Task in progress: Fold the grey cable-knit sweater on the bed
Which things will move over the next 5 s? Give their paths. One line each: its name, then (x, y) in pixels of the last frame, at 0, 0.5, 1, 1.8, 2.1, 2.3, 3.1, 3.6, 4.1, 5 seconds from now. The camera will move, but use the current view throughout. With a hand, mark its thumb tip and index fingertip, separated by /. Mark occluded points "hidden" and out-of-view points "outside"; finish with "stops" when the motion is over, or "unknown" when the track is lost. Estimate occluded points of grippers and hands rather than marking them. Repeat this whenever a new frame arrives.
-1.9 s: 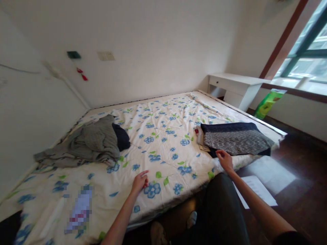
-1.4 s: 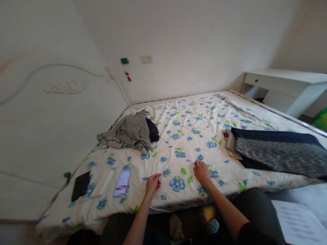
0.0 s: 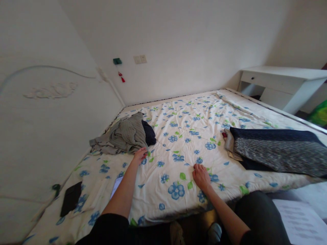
grey cable-knit sweater: (131, 132) (132, 131) (133, 133) (174, 172) (174, 172) (174, 172) (181, 171) (187, 169) (183, 173) (181, 166)
left hand: (148, 148)/(145, 148) (145, 147)/(144, 144) (148, 138)/(146, 136) (166, 169)/(170, 159) (166, 165)/(174, 155) (167, 162)/(170, 161) (168, 181)/(163, 177) (155, 166)/(157, 162) (157, 192)/(156, 191) unknown
right hand: (195, 171)/(194, 170) (196, 171)/(194, 169) (196, 171)/(194, 170) (208, 188)/(206, 187) (184, 220)/(187, 195) (198, 203)/(192, 190) (205, 191)/(205, 178) (229, 151)/(226, 155) (223, 185)/(223, 184) unknown

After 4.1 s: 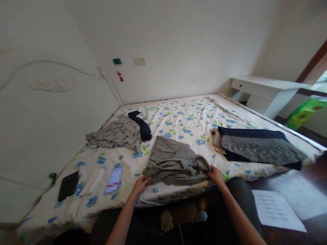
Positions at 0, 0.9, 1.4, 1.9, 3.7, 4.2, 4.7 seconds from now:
grey cable-knit sweater: (175, 163) (173, 156) (171, 153) (173, 163) (172, 160) (173, 159) (173, 163)

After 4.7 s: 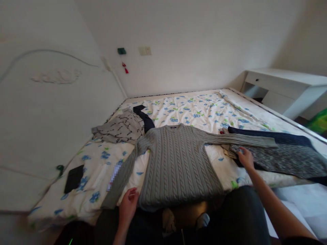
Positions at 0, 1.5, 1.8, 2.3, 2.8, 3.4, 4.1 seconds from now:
left hand: (137, 191)/(136, 190) (150, 190)/(148, 186) (145, 184)/(141, 183) (161, 179)/(161, 173) (159, 181)/(160, 174) stops

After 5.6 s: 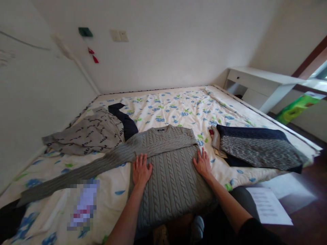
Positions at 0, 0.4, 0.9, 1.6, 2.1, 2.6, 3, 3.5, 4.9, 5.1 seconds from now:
left hand: (149, 164)/(146, 154) (149, 163)/(145, 154) (149, 163)/(144, 154) (149, 163)/(143, 154) (149, 163)/(143, 154) (149, 163)/(143, 154) (149, 163)/(144, 153) (150, 163)/(144, 154) (150, 166)/(145, 158) (138, 164)/(138, 160)
right hand: (195, 158)/(198, 150) (193, 148)/(193, 145) (199, 144)/(198, 144) (197, 130)/(197, 130) (188, 135)/(188, 131) (169, 145)/(168, 137) (158, 155)/(160, 144) (195, 141)/(197, 136) (181, 168)/(186, 159) (174, 178)/(182, 167)

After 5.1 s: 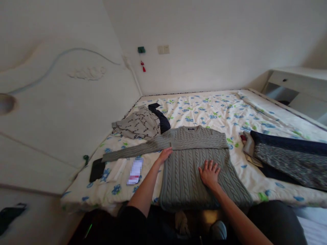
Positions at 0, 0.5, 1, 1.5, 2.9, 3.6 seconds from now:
left hand: (173, 149)/(172, 146) (133, 154)/(132, 154) unknown
right hand: (201, 168)/(208, 161) (200, 168)/(207, 161) (200, 166)/(207, 158) (199, 167)/(207, 158) (229, 168)/(228, 163) (227, 143)/(223, 140)

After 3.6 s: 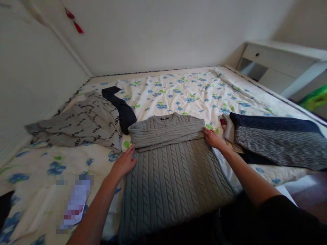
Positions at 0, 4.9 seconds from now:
left hand: (134, 159)/(136, 151) (120, 229)/(109, 233)
right hand: (206, 136)/(201, 132) (215, 165)/(221, 166)

